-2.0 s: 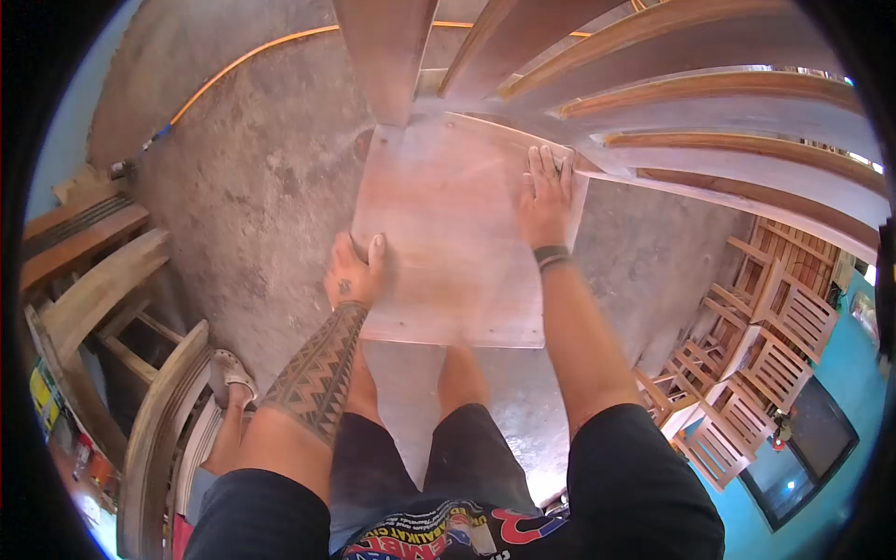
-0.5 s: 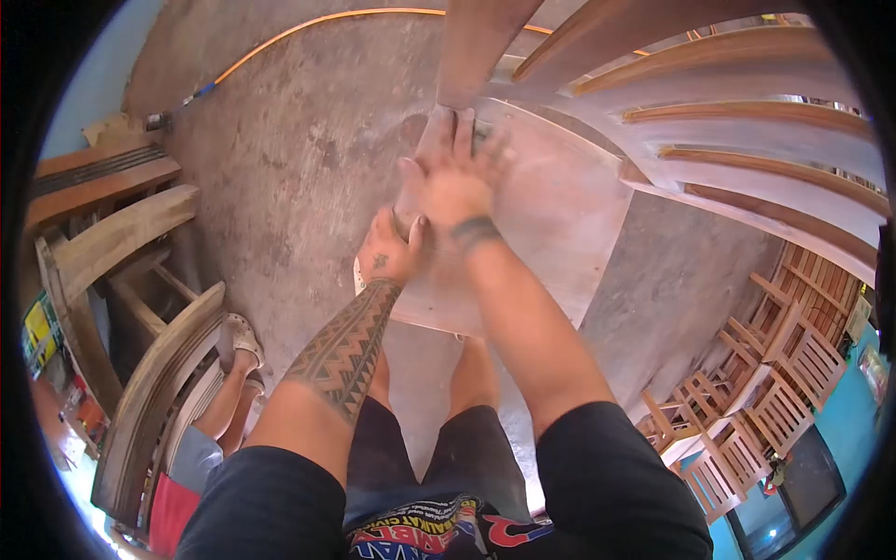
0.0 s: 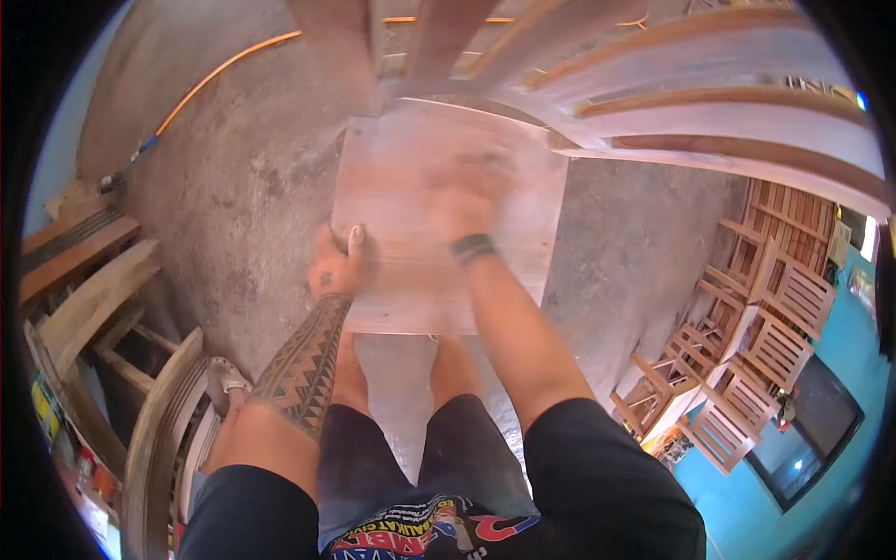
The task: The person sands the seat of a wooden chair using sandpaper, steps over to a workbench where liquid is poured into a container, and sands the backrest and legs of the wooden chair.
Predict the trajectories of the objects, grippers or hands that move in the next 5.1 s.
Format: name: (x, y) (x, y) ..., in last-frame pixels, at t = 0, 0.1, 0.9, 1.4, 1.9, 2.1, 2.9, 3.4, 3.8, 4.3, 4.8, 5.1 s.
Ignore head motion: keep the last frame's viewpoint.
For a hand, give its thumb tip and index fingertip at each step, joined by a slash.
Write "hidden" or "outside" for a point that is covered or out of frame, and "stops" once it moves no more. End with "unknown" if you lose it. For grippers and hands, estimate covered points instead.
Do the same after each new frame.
folded piece of sandpaper: (483, 169) (416, 162) (554, 222) (525, 239) (455, 199) (448, 210) (504, 210) (533, 226) (429, 216) (393, 232) (414, 258) (501, 282)
left hand: (359, 230)/(325, 227) (359, 228)/(325, 226) (352, 227)/(314, 224) (357, 230)/(323, 230) (356, 230)/(332, 229) (355, 233)/(329, 230) (416, 290)/(372, 293) (416, 292)/(372, 295) (414, 292)/(373, 294) (408, 298)/(375, 294) stops
right hand: (437, 178)/(474, 143) (400, 201)/(422, 147) (492, 250)/(525, 204) (510, 287)/(490, 241) (458, 259)/(424, 224) (461, 258)/(428, 213) (512, 250)/(467, 220) (540, 259)/(498, 237) (460, 251)/(416, 234) (429, 272)/(386, 253) (443, 289)/(401, 281) (538, 298)/(499, 309)

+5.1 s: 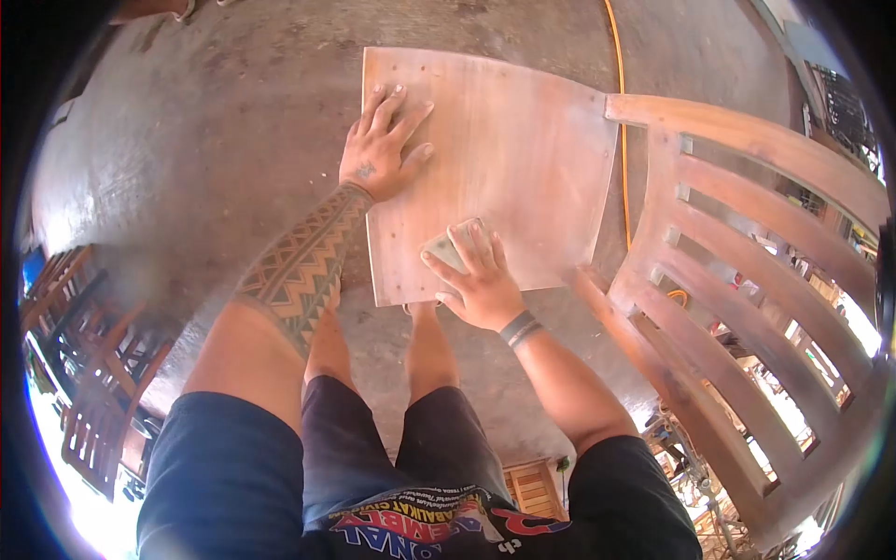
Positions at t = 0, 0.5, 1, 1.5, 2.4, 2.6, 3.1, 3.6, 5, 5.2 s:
folded piece of sandpaper: (455, 249) (461, 222) (441, 80) (397, 85) (376, 69) (383, 200) (376, 247) (365, 134) (373, 107) (433, 53)
left hand: (423, 147)/(425, 105) (433, 233)/(468, 202) (489, 167)/(471, 101) (463, 141)/(417, 82) (432, 111)/(396, 51) (438, 222)/(397, 157) (427, 269)/(385, 215) (425, 185)/(387, 120) (435, 139)/(388, 84) (489, 96)/(460, 40)
right hand: (442, 296)/(427, 255) (509, 224)/(527, 186) (545, 191)/(574, 165) (547, 187)/(576, 161) stops

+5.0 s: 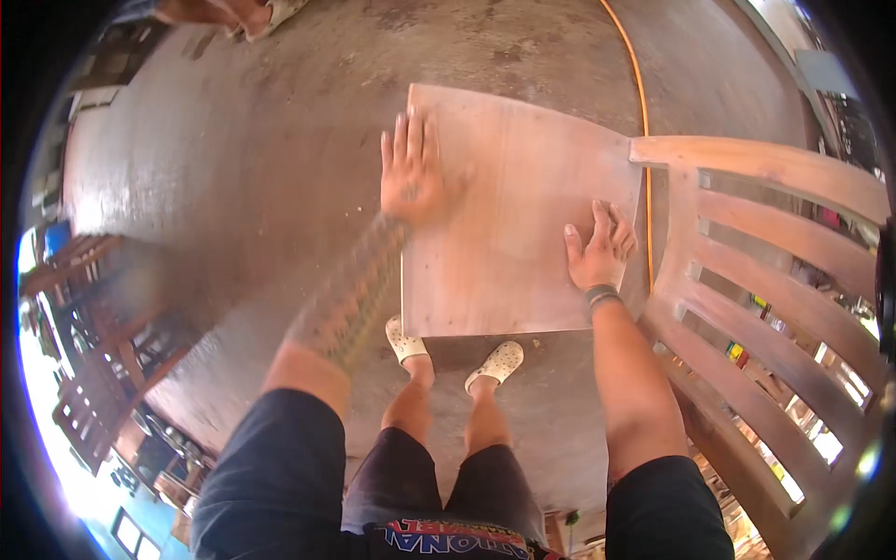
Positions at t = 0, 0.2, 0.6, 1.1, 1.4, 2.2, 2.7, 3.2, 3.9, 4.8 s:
folded piece of sandpaper: (414, 140) (472, 95) (516, 106) (595, 126) (550, 131) (507, 316) (475, 335) (479, 336) (505, 333) (550, 330)
left hand: (470, 176)/(430, 120) (522, 138)/(496, 83) (541, 154)/(539, 99) (586, 178)/(619, 136) (516, 180)/(569, 159) (491, 288)/(534, 313) (532, 244)/(581, 232) stops
right hand: (569, 229)/(597, 202) (569, 229)/(596, 201) (569, 230)/(596, 200) (571, 223)/(603, 197) (487, 275)/(524, 276) (493, 331)/(528, 336) (450, 301)/(497, 331) (482, 327)/(500, 336) (493, 331)/(506, 331) (536, 283)/(562, 331)

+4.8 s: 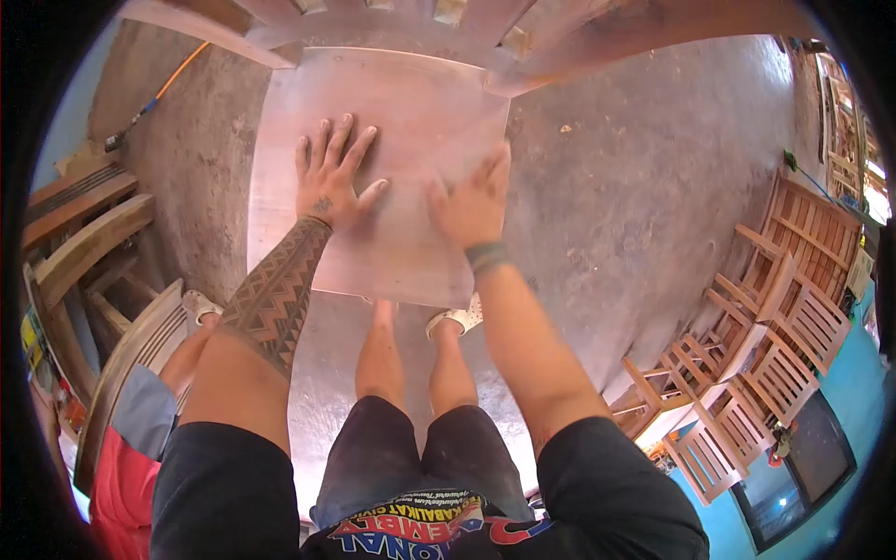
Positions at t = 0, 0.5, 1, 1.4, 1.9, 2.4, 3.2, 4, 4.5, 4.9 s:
folded piece of sandpaper: (494, 168) (504, 129) (474, 247) (513, 197) (489, 178) (443, 373) (500, 378) (430, 164) (353, 105) (338, 106)
right hand: (430, 180)/(501, 150) (430, 145)/(510, 124) (425, 261)/(484, 258) (507, 200)/(525, 180) (476, 182)/(501, 162) (445, 370)/(446, 357) (504, 375)/(499, 370) (424, 168)/(432, 132) (332, 134)/(341, 95) (312, 112)/(345, 57)

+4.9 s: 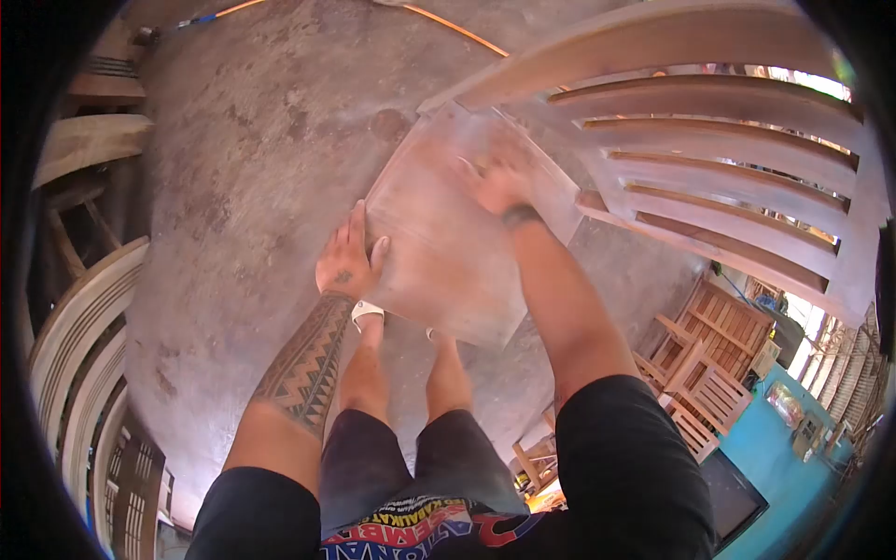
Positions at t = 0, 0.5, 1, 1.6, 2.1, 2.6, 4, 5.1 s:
folded piece of sandpaper: (483, 165) (482, 172) (543, 251) (634, 317) (664, 294) (627, 188) (634, 149) (662, 139)
left hand: (384, 242)/(358, 203) (385, 240)/(356, 202) (536, 206)/(536, 154) (598, 140)/(587, 110) (677, 318)/(667, 265) (625, 203)/(633, 161) (658, 162)/(669, 114) (710, 180)/(675, 121)
right hand: (462, 158)/(504, 128) (462, 181)/(501, 140) (542, 255)/(543, 244) (650, 301)/(638, 295) (706, 310)/(680, 273) unknown

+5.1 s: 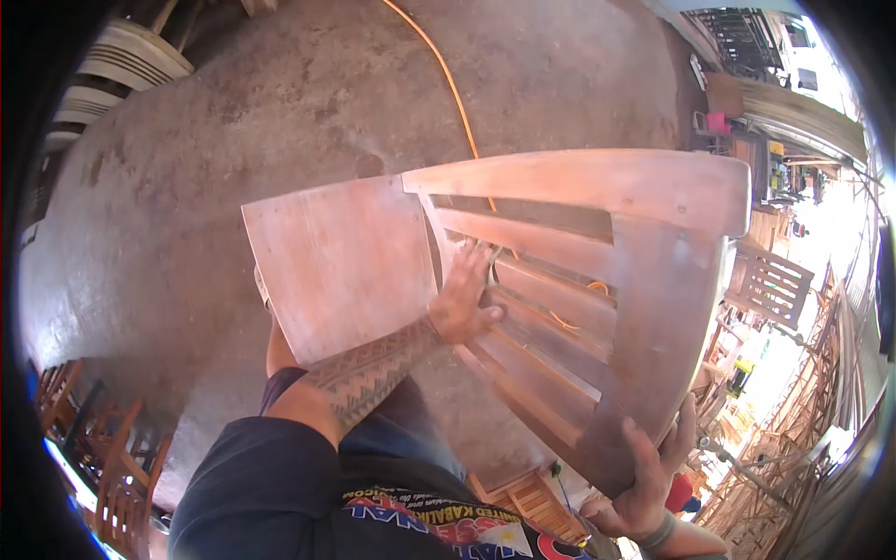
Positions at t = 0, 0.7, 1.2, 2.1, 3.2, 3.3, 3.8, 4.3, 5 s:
folded piece of sandpaper: (486, 266) (565, 307) (536, 253) (442, 210) (524, 235) (576, 263) (493, 308) (497, 318) (430, 299)
left hand: (512, 317)/(502, 258) (552, 299)/(587, 283) (528, 263)/(556, 224) (440, 220)/(451, 201) (525, 250)/(525, 207) (570, 269)/(583, 221) (481, 317)/(504, 298) (506, 324)/(521, 302) (440, 305)/(456, 288)
right hand: (576, 508)/(633, 423) (579, 502)/(628, 431) (579, 483)/(626, 421) (576, 485)/(622, 425) (574, 489)/(617, 434) (574, 487)/(614, 437) (579, 491)/(616, 443) (578, 493)/(612, 445) (588, 498)/(621, 445)

